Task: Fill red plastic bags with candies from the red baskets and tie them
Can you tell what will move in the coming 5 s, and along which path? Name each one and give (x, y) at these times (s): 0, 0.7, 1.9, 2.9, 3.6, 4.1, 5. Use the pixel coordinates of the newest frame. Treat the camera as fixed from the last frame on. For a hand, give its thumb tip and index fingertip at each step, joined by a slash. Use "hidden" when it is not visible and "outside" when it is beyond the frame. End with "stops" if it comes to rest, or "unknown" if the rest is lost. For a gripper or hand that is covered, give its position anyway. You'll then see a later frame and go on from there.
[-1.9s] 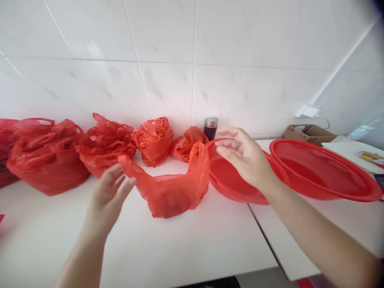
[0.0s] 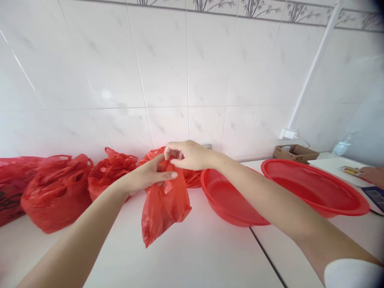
red plastic bag: (163, 204) (159, 209) (153, 224) (163, 218) (165, 214) (161, 220) outside
left hand: (178, 176)/(178, 165) (165, 183)/(167, 187) (141, 220)/(143, 211) (150, 218)/(155, 209) (144, 219)/(142, 214) (156, 209)/(155, 210) outside
right hand: (175, 162)/(168, 162) (170, 182)/(163, 179) (164, 207)/(165, 207) (178, 201)/(180, 204) (185, 191)/(186, 198) (172, 206)/(173, 196) (169, 209)/(169, 211)

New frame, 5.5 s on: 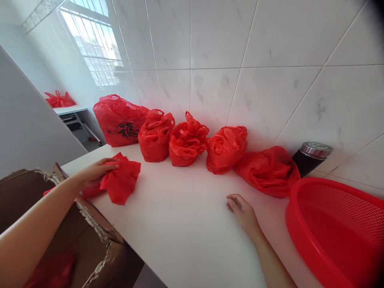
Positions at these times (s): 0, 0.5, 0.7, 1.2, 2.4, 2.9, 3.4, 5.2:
red plastic bag: (121, 179) (123, 180) (121, 188) (123, 186) (123, 186) (123, 186) (123, 186) hidden
filled red plastic bag: (91, 189) (91, 189) (91, 189) (91, 189) (109, 181) (111, 176) (167, 234) (167, 234)
red plastic basket: outside outside outside outside outside outside outside (377, 272)
left hand: (121, 163)/(120, 157) (120, 173)/(113, 174) (123, 179)/(116, 180) (107, 164)/(105, 162) (121, 171)/(114, 172) (115, 177)/(113, 173) (190, 173)/(191, 157) (279, 175)/(275, 171)
right hand: (229, 199)/(227, 200) (229, 199)/(227, 200) (229, 199)/(227, 201) (229, 199)/(227, 200) (229, 199)/(227, 200) (228, 199)/(227, 200) (228, 210)/(224, 208) outside

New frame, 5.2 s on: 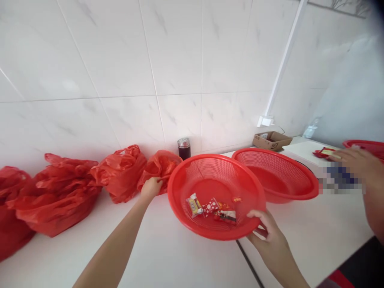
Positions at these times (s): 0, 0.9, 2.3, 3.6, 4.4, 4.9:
red plastic bag: (160, 172) (142, 272) (168, 286) outside outside (189, 280)
red plastic basket: (216, 196) (222, 184) stops
handful of wrapped candies: (210, 209) (211, 199) (211, 199) (211, 199) (211, 199) (208, 197)
left hand: (165, 174)/(165, 172) (144, 240)/(151, 258) outside outside outside/(140, 259) (149, 280)/(153, 250)
right hand: (245, 225)/(248, 215) (134, 257)/(145, 227) (212, 236)/(211, 237) outside outside/(178, 267) (215, 210)/(195, 191)

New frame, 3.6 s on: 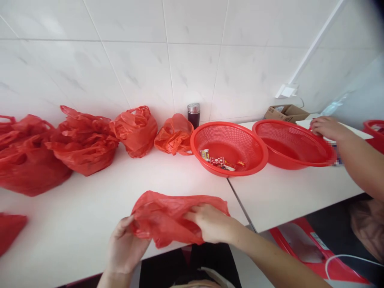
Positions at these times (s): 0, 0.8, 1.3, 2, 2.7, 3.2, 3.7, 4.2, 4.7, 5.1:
red plastic bag: (174, 218) (180, 213) (197, 206) (192, 197) (191, 196) (190, 199) (187, 201) (169, 204) (151, 203) (156, 191)
handful of wrapped candies: (216, 162) (216, 162) (213, 159) (215, 138) (189, 196) (190, 191) (191, 191) (188, 195) (152, 204) hidden
small orange wrapped candy: (241, 163) (241, 163) (241, 163) (241, 163) (241, 163) hidden hidden hidden (161, 208) hidden
left hand: (135, 216)/(133, 215) (159, 214)/(159, 193) (168, 202)/(169, 187) (169, 193)/(169, 181) (175, 194)/(168, 176) (170, 195)/(169, 183) (161, 200)/(155, 186) (144, 202)/(137, 190) (97, 197)/(81, 220) (101, 183)/(105, 167)
right hand: (198, 229)/(179, 219) (206, 220)/(188, 199) (219, 169)/(201, 153) (212, 140)/(210, 131) (191, 210)/(184, 187) (218, 162)/(216, 149) (229, 167)/(224, 164) (200, 189)/(194, 188) (211, 160)/(202, 164) (203, 134)/(196, 135)

